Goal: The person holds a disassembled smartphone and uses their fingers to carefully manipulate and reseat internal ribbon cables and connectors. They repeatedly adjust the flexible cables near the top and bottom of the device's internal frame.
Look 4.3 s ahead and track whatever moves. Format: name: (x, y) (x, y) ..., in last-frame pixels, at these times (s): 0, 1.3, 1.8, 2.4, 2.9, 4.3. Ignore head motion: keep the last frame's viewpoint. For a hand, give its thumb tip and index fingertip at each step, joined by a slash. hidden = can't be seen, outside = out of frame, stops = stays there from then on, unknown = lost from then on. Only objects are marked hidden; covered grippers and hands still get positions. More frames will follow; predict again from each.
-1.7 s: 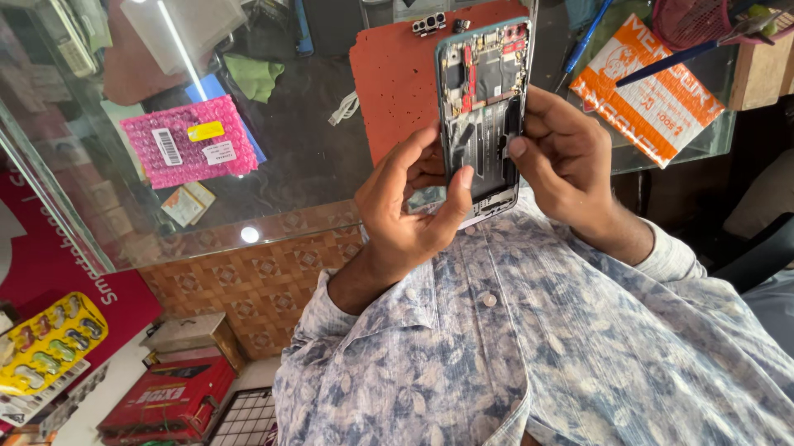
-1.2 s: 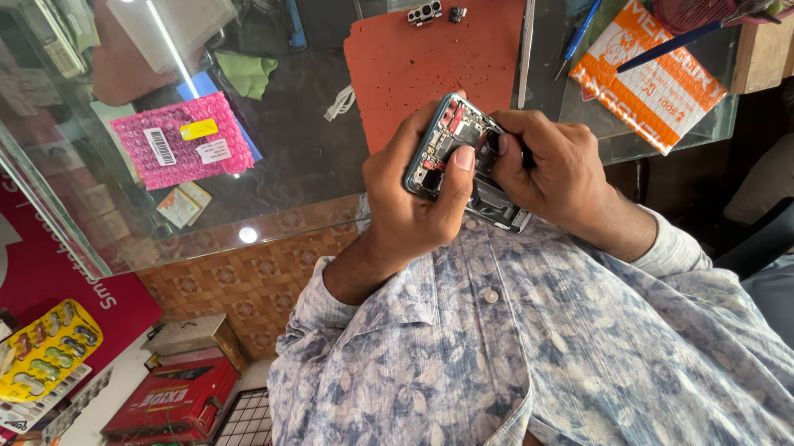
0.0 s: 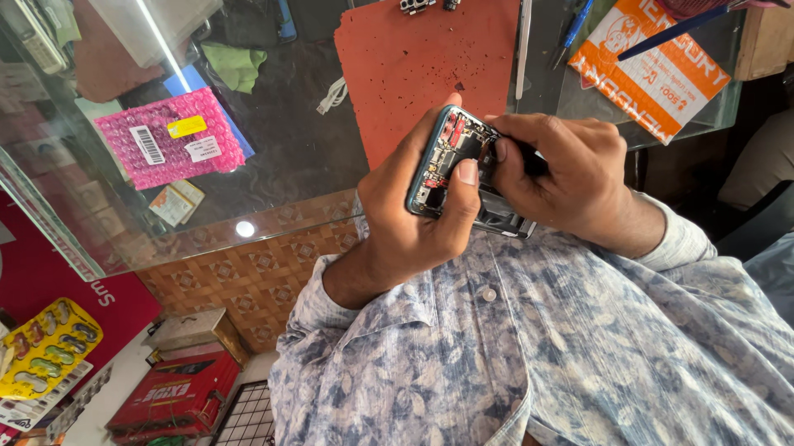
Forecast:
disassembled smartphone: (471, 171) (481, 186) (487, 181) (495, 195) (488, 216) (515, 248)
left hand: (467, 163)/(450, 106) (447, 162)/(439, 104) (465, 220)/(413, 79) (475, 284)/(412, 102) (458, 185)/(455, 169) (481, 203)/(446, 194)
right hand: (501, 138)/(501, 123) (544, 169)/(528, 141) (542, 156)/(523, 143) (541, 165)/(516, 154) (531, 191)/(515, 178) (536, 203)/(505, 193)

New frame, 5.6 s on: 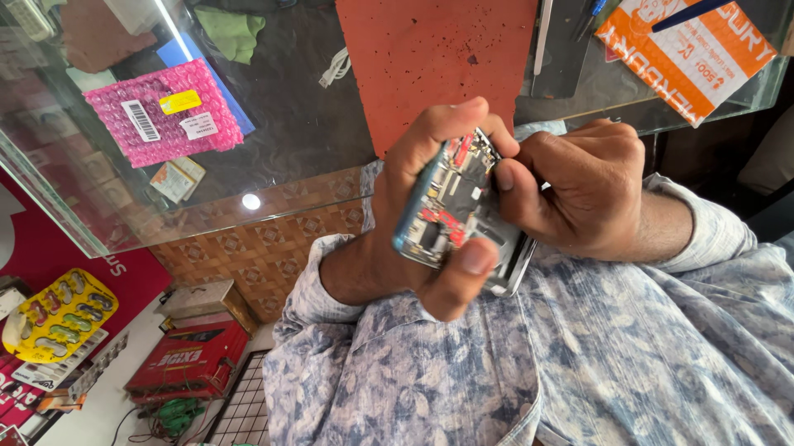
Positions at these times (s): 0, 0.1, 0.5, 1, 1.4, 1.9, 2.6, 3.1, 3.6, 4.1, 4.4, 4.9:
disassembled smartphone: (473, 216) (462, 208) (447, 196) (434, 183) (445, 180) (454, 179) (443, 168) (433, 144) (432, 145) (438, 148) (442, 159) (459, 179)
left hand: (481, 242)/(457, 96) (457, 229)/(446, 90) (399, 210)/(415, 62) (375, 214)/(395, 60) (442, 223)/(412, 90) (451, 210)/(419, 90) (459, 155)/(393, 78) (429, 124)/(376, 48) (427, 138)/(390, 67) (418, 125)/(398, 49) (429, 137)/(413, 61) (465, 163)/(455, 82)
right hand: (512, 165)/(540, 186) (539, 159)/(545, 188) (569, 165)/(504, 163) (519, 193)/(509, 148) (494, 155)/(510, 147) (500, 146)/(513, 126) (482, 165)/(513, 143) (512, 126)/(524, 113) (490, 125)/(500, 112) (510, 138)/(513, 128) (487, 151)/(511, 114) (495, 132)/(521, 131)

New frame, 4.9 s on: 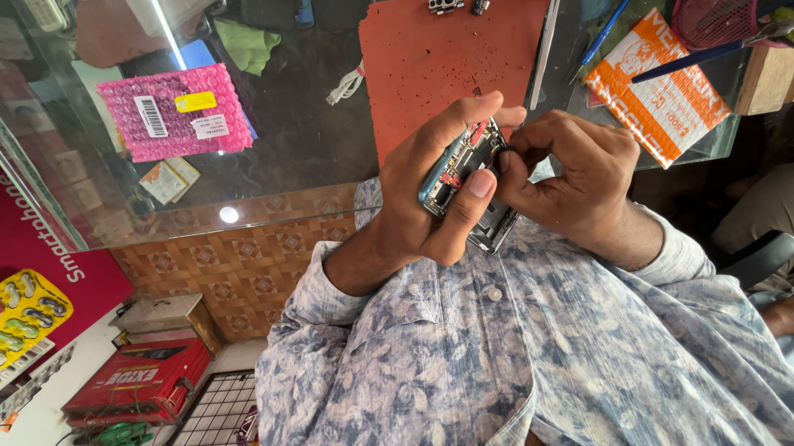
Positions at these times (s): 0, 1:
disassembled smartphone: (471, 186) (514, 66)
left hand: (483, 168)/(482, 95) (472, 117)/(435, 90)
right hand: (502, 149)/(526, 150) (503, 120)/(526, 78)

